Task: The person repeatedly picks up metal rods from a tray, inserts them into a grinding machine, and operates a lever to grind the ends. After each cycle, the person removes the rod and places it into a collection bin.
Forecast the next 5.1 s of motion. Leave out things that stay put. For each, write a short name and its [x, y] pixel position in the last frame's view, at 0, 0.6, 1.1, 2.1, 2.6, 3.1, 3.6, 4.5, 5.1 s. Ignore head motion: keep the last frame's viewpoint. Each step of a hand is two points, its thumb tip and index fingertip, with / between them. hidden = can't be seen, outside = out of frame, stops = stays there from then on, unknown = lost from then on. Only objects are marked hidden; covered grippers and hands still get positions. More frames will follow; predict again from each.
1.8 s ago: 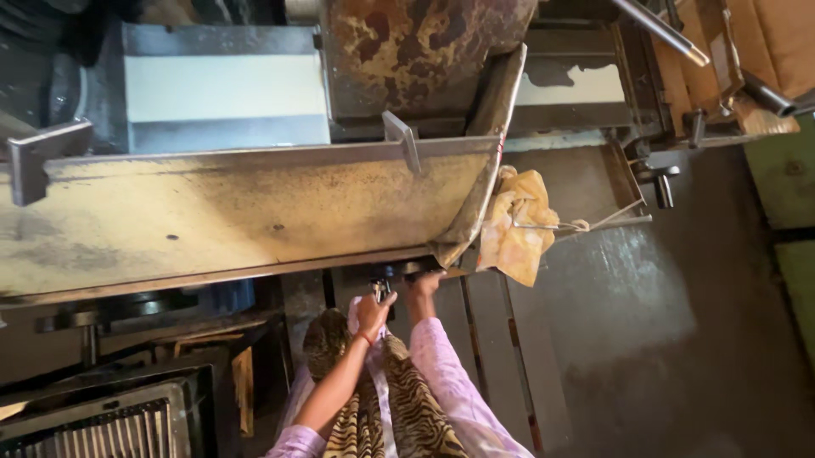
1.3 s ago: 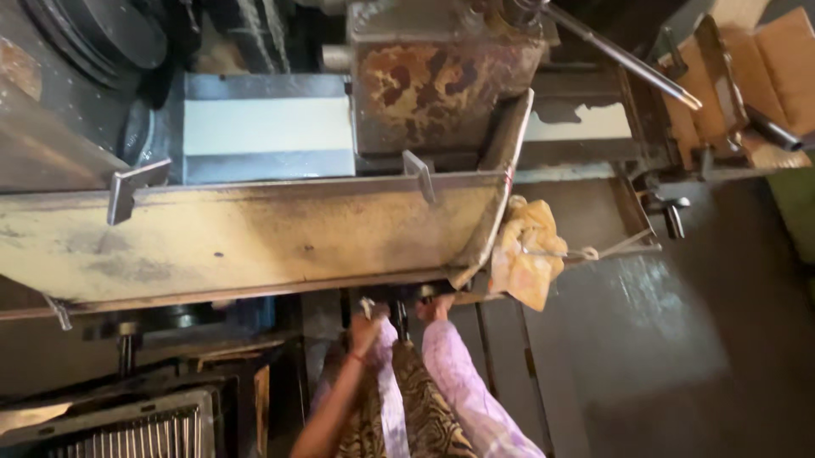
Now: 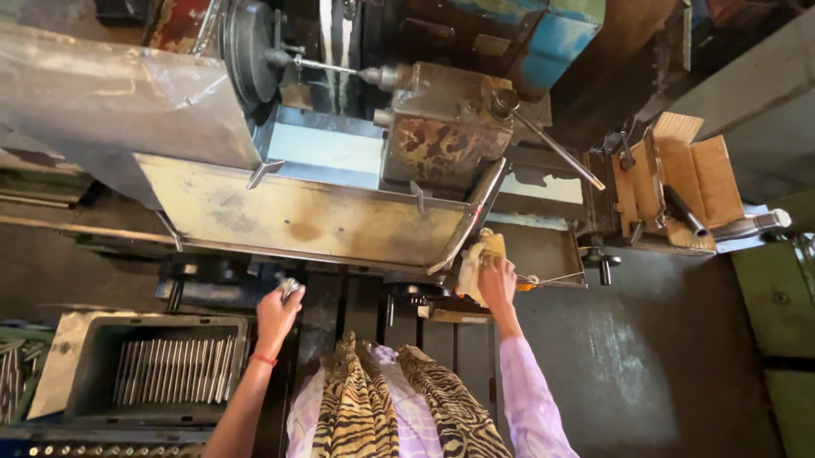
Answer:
steel rod: [288, 290] [300, 274] [202, 335] [160, 386] [205, 378] hidden hidden hidden hidden
steel rod: hidden hidden hidden hidden hidden hidden [167, 453] [250, 377] [240, 396]
metal ring clamp with pin: [290, 286] [302, 271] [200, 330] [132, 365] [226, 316] [274, 326] [238, 351] [283, 344] [257, 345]
left hand: [303, 287]/[299, 293] [316, 274]/[297, 270] [220, 311]/[218, 339] [149, 348]/[164, 355] [209, 377]/[210, 372] outside [149, 440]/[155, 431] [269, 374]/[257, 357] [272, 348]/[270, 345]
right hand: [481, 265]/[488, 253] [493, 236]/[492, 237] [252, 309]/[252, 323] [155, 347]/[157, 339] [253, 316]/[256, 310] [292, 328]/[296, 321] [261, 350]/[264, 340] [306, 340]/[301, 344] [295, 356]/[305, 343]

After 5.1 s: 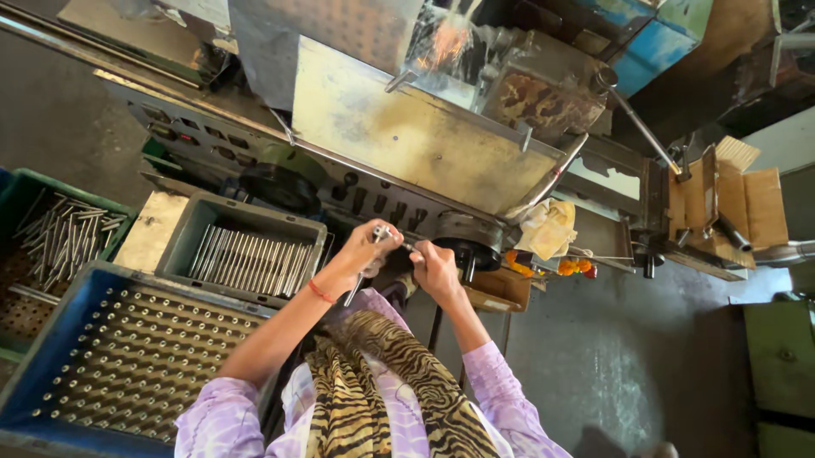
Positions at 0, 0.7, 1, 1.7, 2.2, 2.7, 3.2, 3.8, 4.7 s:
steel rod: [362, 274] [395, 246] [382, 264] [393, 246] [372, 288] [265, 285] [388, 147] [451, 66] [448, 59]
metal ring clamp with pin: [382, 234] [397, 245] [392, 237] [397, 243] [381, 253] [248, 268] [401, 107] [436, 35] [436, 34]
left hand: [399, 236]/[394, 236] [420, 252]/[411, 244] [410, 244]/[404, 240] [417, 247]/[408, 247] [391, 251]/[387, 255] [240, 246]/[244, 267] [407, 110]/[402, 111] [457, 14]/[441, 17] [443, 21]/[435, 18]
right hand: [414, 250]/[417, 247] [428, 267]/[431, 262] [416, 262]/[422, 262] [435, 275]/[459, 277] [409, 276]/[425, 283] [436, 265]/[446, 273] [561, 141]/[567, 151] [663, 144]/[659, 162] [662, 154]/[655, 179]

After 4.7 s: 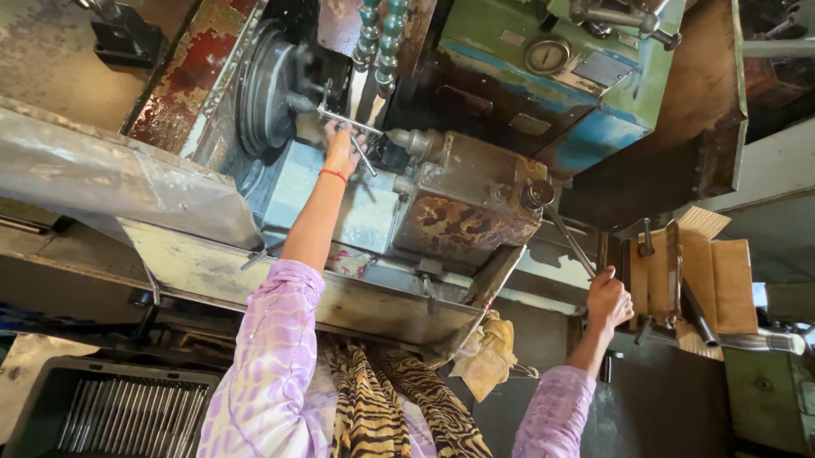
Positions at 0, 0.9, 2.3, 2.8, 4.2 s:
steel rod: [353, 123] [365, 134] [341, 131] [276, 241] [222, 414]
steel rod: [362, 155] [357, 137] [353, 120] [344, 132] hidden
metal ring clamp with pin: [344, 129] [335, 119] [326, 110] [313, 122] hidden
metal ring clamp with pin: [323, 109] [341, 116] [315, 119] [300, 207] [172, 420]
long steel tailstock lever: [572, 242] [575, 237] [590, 257] stops
small metal snap gauge: [430, 268] [430, 268] [430, 268] [430, 268] [247, 396]
left hand: [350, 114]/[342, 108] [371, 120]/[349, 110] [341, 102]/[322, 100] [317, 214]/[312, 228] [164, 396]/[164, 394]
right hand: [612, 262]/[606, 284] [623, 254]/[615, 277] [625, 306]/[606, 313] [489, 379]/[484, 389] [215, 428]/[226, 426]

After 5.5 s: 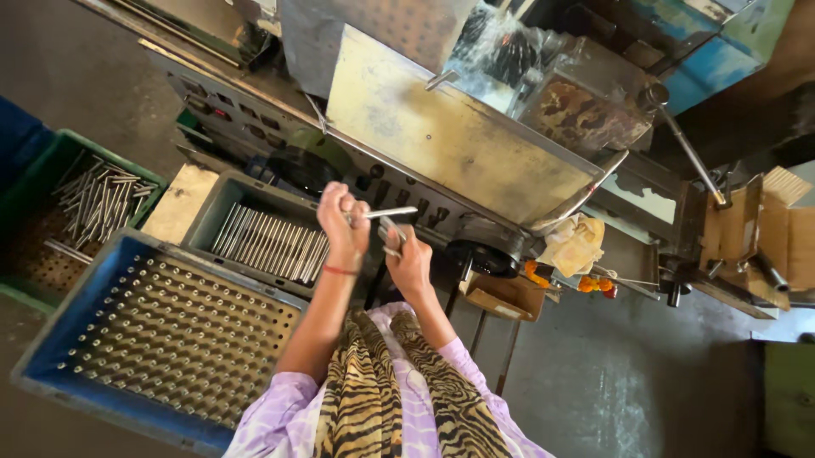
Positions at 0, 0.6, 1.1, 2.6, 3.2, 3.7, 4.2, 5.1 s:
steel rod: [385, 212] [400, 219] [353, 204] [287, 223] [315, 257] hidden hidden hidden
steel rod: hidden hidden hidden hidden hidden hidden [253, 334] [410, 249]
metal ring clamp with pin: [348, 216] [359, 213] [356, 201] [288, 220] [403, 180] [427, 241] [417, 246] [420, 247]
small metal snap gauge: [391, 234] [396, 229] [553, 134] hidden hidden hidden hidden hidden
left hand: [339, 185]/[335, 196] [354, 186]/[348, 187] [373, 197]/[359, 199] [305, 196]/[300, 221] [313, 257]/[318, 251] [279, 327]/[281, 331] [261, 325]/[262, 324] [421, 259]/[418, 240]
right hand: [392, 230]/[397, 231] [412, 223]/[410, 226] [540, 127]/[552, 133] [321, 217]/[321, 207] [427, 199]/[427, 194] [444, 255]/[445, 249] [433, 260]/[436, 254] [442, 248]/[431, 253]

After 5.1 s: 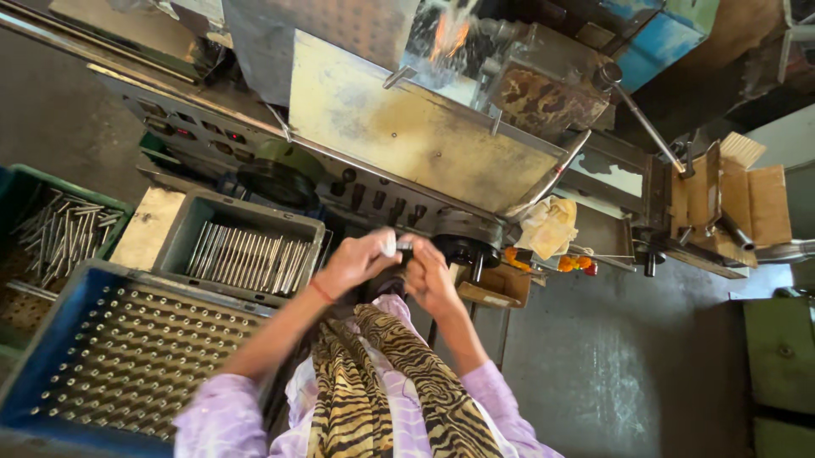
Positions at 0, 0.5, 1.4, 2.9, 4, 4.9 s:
steel rod: [386, 247] [366, 256] [423, 205] [447, 55] [441, 30] [447, 23]
metal ring clamp with pin: [396, 244] [393, 221] [433, 195] [441, 24] [425, 12] [429, 4]
long steel tailstock lever: [649, 126] [649, 126] [649, 126] [632, 139] [638, 121] [640, 118]
left hand: [398, 256]/[393, 237] [407, 224]/[404, 224] [441, 211]/[440, 198] [450, 16]/[437, 10] [455, 15]/[427, 8] [452, 6]/[423, 3]
right hand: [418, 243]/[407, 249] [419, 236]/[426, 236] [466, 241]/[464, 248] [663, 154]/[657, 175] [676, 146]/[668, 168] [670, 151]/[662, 170]

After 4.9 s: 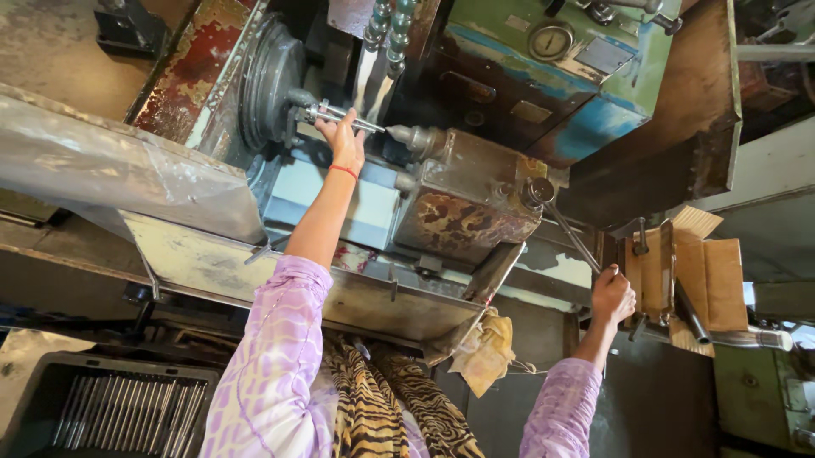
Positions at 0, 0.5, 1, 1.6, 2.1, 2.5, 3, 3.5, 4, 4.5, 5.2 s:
steel rod: [344, 123] [343, 124] [276, 240] [194, 351] [205, 387] [193, 397] [199, 429] [235, 427] [269, 442] [261, 443] outside
metal ring clamp with pin: [313, 113] [314, 114] [302, 206] [195, 348] [178, 394] [147, 418] [161, 443] [200, 440] [224, 446] [237, 444] outside
long steel tailstock lever: [574, 239] [586, 251] stops
small metal snap gauge: [429, 263] [429, 263] [429, 263] [409, 234] [246, 360] [256, 389] [273, 370] [294, 380] [337, 394] [296, 410] [307, 407]
left hand: [354, 105]/[322, 98] [346, 97]/[326, 98] [320, 210]/[316, 225] [216, 339]/[210, 350] [167, 374]/[172, 352] [129, 393]/[132, 395] [143, 415]/[143, 413] [178, 406]/[180, 420] [225, 412]/[221, 417] [230, 413]/[226, 420] [243, 441]/[240, 441]
right hand: [614, 262]/[608, 276] [624, 291]/[614, 301] [482, 382]/[476, 391] [389, 239]/[410, 247] [229, 384]/[235, 381] [227, 412]/[238, 406] [246, 395]/[260, 392] [272, 404]/[283, 403] [318, 410]/[326, 416] [280, 432]/[287, 430] [298, 417]/[310, 422]

